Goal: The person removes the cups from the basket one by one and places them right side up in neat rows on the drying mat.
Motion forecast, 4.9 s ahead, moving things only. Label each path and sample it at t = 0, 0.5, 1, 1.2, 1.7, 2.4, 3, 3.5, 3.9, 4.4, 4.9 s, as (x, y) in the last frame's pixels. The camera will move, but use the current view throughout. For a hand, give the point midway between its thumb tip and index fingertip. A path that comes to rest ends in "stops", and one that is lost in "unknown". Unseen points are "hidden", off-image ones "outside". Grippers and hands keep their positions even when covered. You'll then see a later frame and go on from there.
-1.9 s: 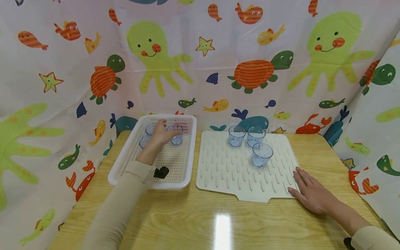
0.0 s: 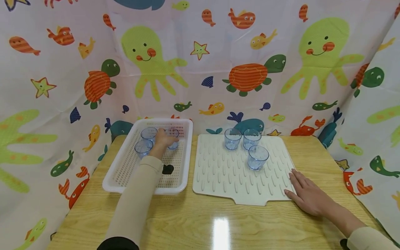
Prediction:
clear blue cup: (173, 139) (175, 136) (180, 134) (180, 133) (180, 132) (181, 132) (190, 131) (198, 132) (205, 134) (212, 137) (217, 141)
left hand: (174, 134) (177, 131) (182, 129) (182, 129) (181, 127) (182, 127) (192, 127) (200, 128) (208, 131) (215, 133) (220, 137)

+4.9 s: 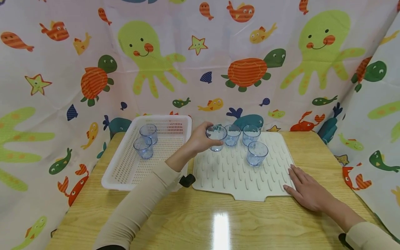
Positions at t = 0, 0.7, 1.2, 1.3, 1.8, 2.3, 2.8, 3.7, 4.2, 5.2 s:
clear blue cup: (216, 137) (221, 142) (227, 146) (229, 147) (232, 148) (234, 149) (234, 153) stops
left hand: (219, 133) (224, 138) (230, 142) (231, 142) (235, 143) (236, 144) (237, 147) (236, 145) (223, 138) (185, 133)

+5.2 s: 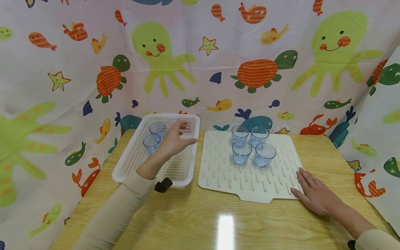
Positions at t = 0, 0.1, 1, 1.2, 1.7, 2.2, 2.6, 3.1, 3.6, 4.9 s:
clear blue cup: (152, 144) (152, 144) (152, 144) (152, 144) (152, 144) (154, 145) (155, 145) (155, 145) (157, 142) (173, 138)
left hand: (193, 132) (190, 130) (157, 127) (157, 130) (156, 136) (155, 141) (155, 141) (156, 141) (158, 138) (175, 133)

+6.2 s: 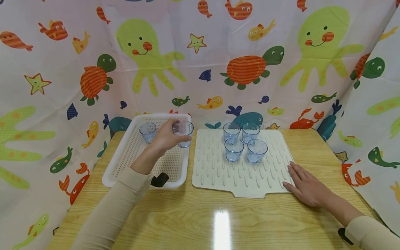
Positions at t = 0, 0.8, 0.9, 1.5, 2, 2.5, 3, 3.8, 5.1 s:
clear blue cup: (183, 134) (200, 131) (201, 130) (206, 127) (209, 127) (207, 130) stops
left hand: (186, 129) (202, 126) (204, 125) (209, 123) (211, 123) (209, 125) (209, 127) (210, 127) (204, 124)

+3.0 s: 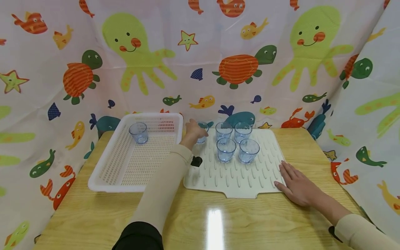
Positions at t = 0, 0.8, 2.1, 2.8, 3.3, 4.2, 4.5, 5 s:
left hand: (201, 126) (202, 127) (196, 124) (171, 124) (149, 119) (137, 125) stops

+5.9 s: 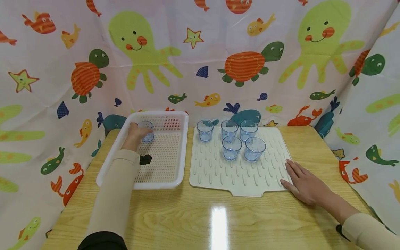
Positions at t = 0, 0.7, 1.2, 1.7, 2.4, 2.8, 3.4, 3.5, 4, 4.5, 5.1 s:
clear blue cup: (146, 131) (145, 131) (146, 128) (149, 127) (158, 126) (166, 128) (188, 132) (192, 133) (203, 138) (210, 146) (205, 150)
left hand: (146, 127) (146, 124) (146, 123) (150, 121) (159, 120) (167, 122) (189, 125) (192, 126) (202, 131) (209, 138) (204, 141)

